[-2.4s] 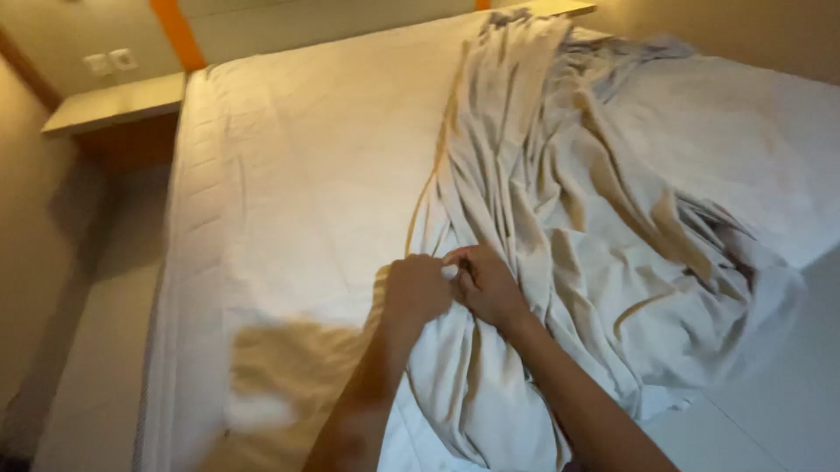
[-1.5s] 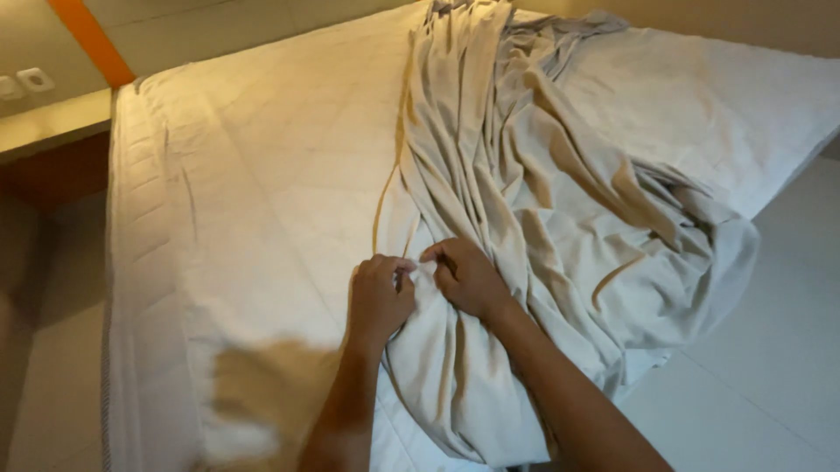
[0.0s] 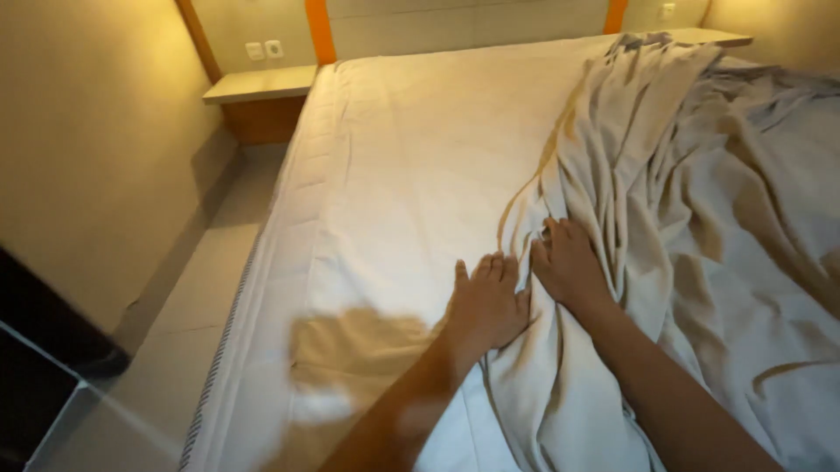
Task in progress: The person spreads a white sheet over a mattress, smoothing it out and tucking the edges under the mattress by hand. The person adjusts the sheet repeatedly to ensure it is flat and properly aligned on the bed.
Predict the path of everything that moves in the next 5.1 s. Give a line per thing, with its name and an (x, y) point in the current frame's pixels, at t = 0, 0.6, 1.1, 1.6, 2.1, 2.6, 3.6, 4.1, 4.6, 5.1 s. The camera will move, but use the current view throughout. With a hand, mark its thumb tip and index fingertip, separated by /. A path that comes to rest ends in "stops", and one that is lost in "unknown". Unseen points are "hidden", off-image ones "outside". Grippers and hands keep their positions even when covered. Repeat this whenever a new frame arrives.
white bed sheet: (656, 249) (624, 257) (587, 239) (577, 236) (563, 250) (585, 255) (642, 282) (601, 284) (548, 268) (507, 236)
left hand: (527, 291)/(510, 255) (519, 255)/(516, 231) (433, 234)/(438, 229) (409, 244)/(411, 236) (435, 231)/(413, 187) (424, 252)/(410, 216) (407, 272)/(391, 247) (332, 298)/(332, 274) (331, 296)/(331, 258) (315, 294)/(320, 260)
right hand: (538, 244)/(548, 222) (533, 246)/(548, 226) (445, 243)/(461, 226) (410, 253)/(425, 235) (453, 254)/(455, 231) (469, 278)/(485, 243) (468, 293)/(474, 269) (409, 313)/(426, 277) (399, 303)/(418, 265) (383, 305)/(403, 263)

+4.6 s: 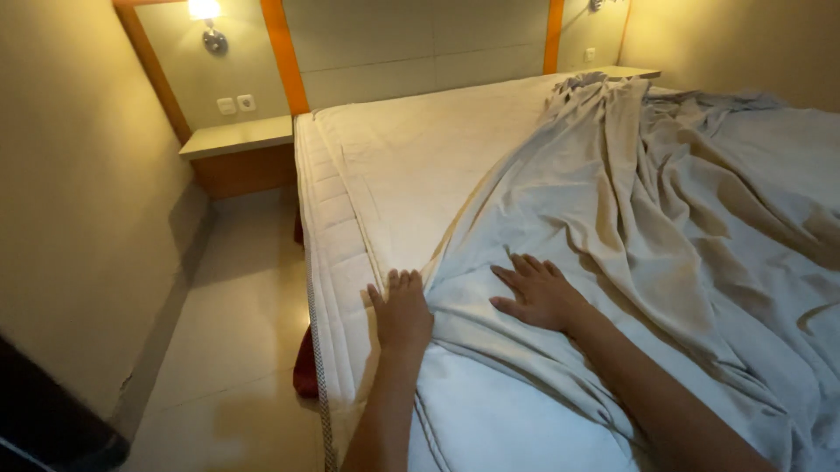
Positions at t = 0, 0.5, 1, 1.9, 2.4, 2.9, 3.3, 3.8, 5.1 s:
white bed sheet: (630, 249) (594, 226) (568, 220) (604, 223) (622, 234) (622, 234) (616, 217) (632, 206) (657, 197)
left hand: (420, 307)/(412, 272) (406, 307)/(403, 275) (394, 301)/(390, 272) (422, 286)/(387, 264) (434, 306)/(373, 277) (416, 305)/(368, 282) (407, 310)/(379, 281) (456, 259)/(427, 234) (609, 208)/(587, 182)
right hand: (495, 302)/(497, 267) (482, 305)/(485, 267) (468, 307)/(474, 276) (488, 296)/(488, 273) (486, 322)/(485, 299) (462, 367)/(458, 327) (469, 341)/(456, 314) (520, 284)/(517, 262) (665, 229)/(668, 212)

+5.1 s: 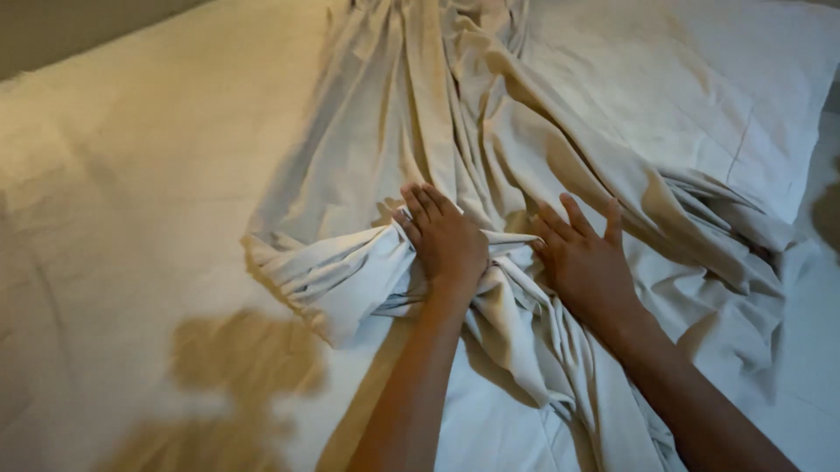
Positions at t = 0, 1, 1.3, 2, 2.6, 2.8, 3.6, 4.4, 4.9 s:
white bed sheet: (518, 197) (502, 166) (492, 162) (493, 167) (498, 161) (498, 175) (525, 352) (504, 382) (477, 469)
left hand: (462, 219)/(423, 184) (411, 249)/(422, 238) (401, 250)/(397, 225) (392, 252)/(381, 246) (394, 257)/(391, 236) (406, 299)/(414, 294) outside/(335, 458) outside/(330, 435) outside
right hand: (539, 249)/(536, 219) (448, 224)/(435, 190) (430, 244)/(422, 209) (419, 249)/(417, 218) (431, 242)/(421, 227) (428, 287)/(415, 274) outside outside outside

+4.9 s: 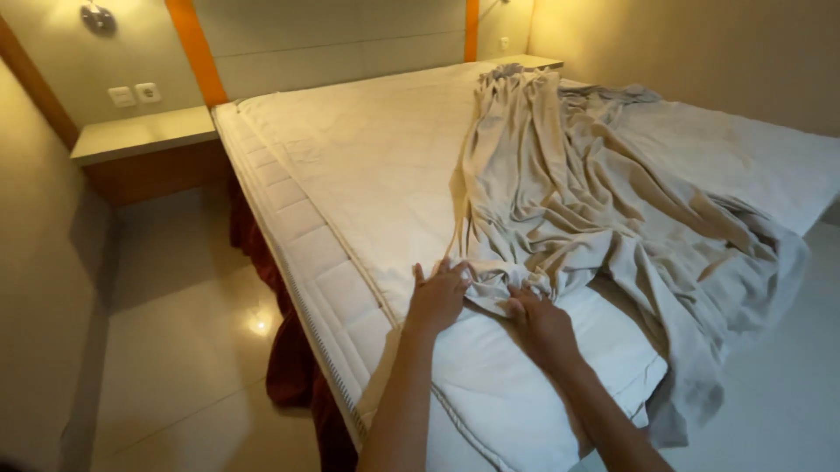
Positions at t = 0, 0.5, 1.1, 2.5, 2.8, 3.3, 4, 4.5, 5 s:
white bed sheet: (591, 210) (582, 219) (618, 226) (620, 229) (622, 235) (606, 246) (584, 235) (576, 219) (559, 196)
left hand: (465, 283)/(464, 265) (436, 294)/(433, 274) (437, 318)/(437, 314) (486, 359)/(497, 320) (482, 372)/(493, 332) (474, 400)/(479, 357) (443, 300)/(433, 273) (450, 272)/(433, 285) (462, 230)/(443, 220)
right hand: (511, 304)/(509, 304) (474, 324)/(479, 314) (476, 358)/(484, 330) (516, 351)/(513, 327) (512, 365)/(505, 341) (499, 399)/(492, 367) (481, 291)/(476, 276) (466, 276)/(462, 258) (467, 216)/(470, 200)

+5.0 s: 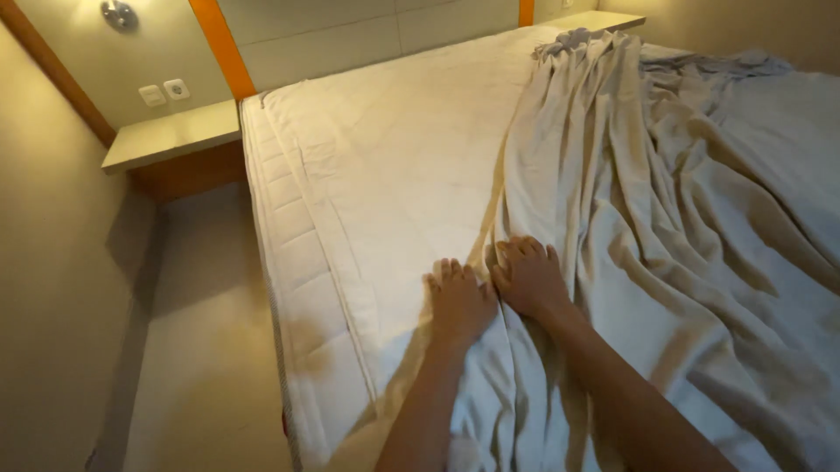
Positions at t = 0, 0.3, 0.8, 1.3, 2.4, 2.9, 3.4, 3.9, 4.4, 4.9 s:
white bed sheet: (637, 249) (616, 224) (634, 237) (656, 259) (682, 266) (673, 255) (672, 256) (657, 256) (630, 242) (583, 242)
left hand: (489, 286)/(466, 268) (490, 282)/(458, 258) (489, 273)/(473, 249) (567, 281)/(552, 248) (551, 261)/(524, 237) (539, 291)/(519, 266) (539, 289)/(533, 261) (536, 292)/(523, 270) (467, 294)/(449, 275) (406, 312)/(391, 297)
right hand: (497, 269)/(502, 245) (496, 266)/(507, 241) (509, 257)/(515, 238) (573, 267)/(589, 237) (614, 268)/(614, 235) (538, 265)/(570, 237) (542, 259)/(569, 250) (548, 261)/(564, 241) (475, 266)/(488, 242) (416, 279)/(427, 255)

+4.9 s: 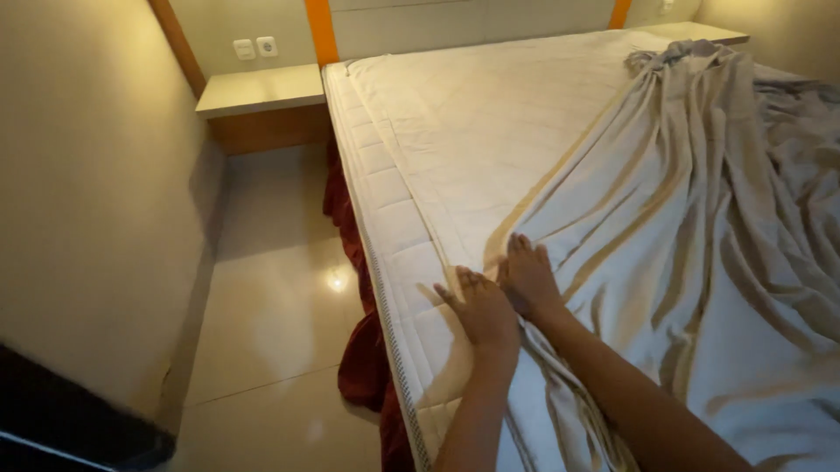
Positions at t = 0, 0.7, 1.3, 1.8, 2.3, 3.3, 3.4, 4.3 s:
white bed sheet: (689, 249) (685, 265) (760, 324) (794, 349) (754, 326) (688, 341) (671, 341) (670, 349)
left hand: (492, 287)/(476, 271) (461, 308)/(445, 290) (501, 323)/(444, 312) (512, 325)/(448, 313) (496, 334)/(457, 314) (453, 351)/(432, 318) (451, 349)/(430, 319) (430, 358)/(420, 325)
right hand: (502, 259)/(514, 238) (482, 270)/(488, 256) (542, 382)/(542, 356) (542, 432)/(582, 379) (552, 436)/(604, 388) (535, 450)/(556, 424) (535, 452)/(552, 425) outside/(548, 445)

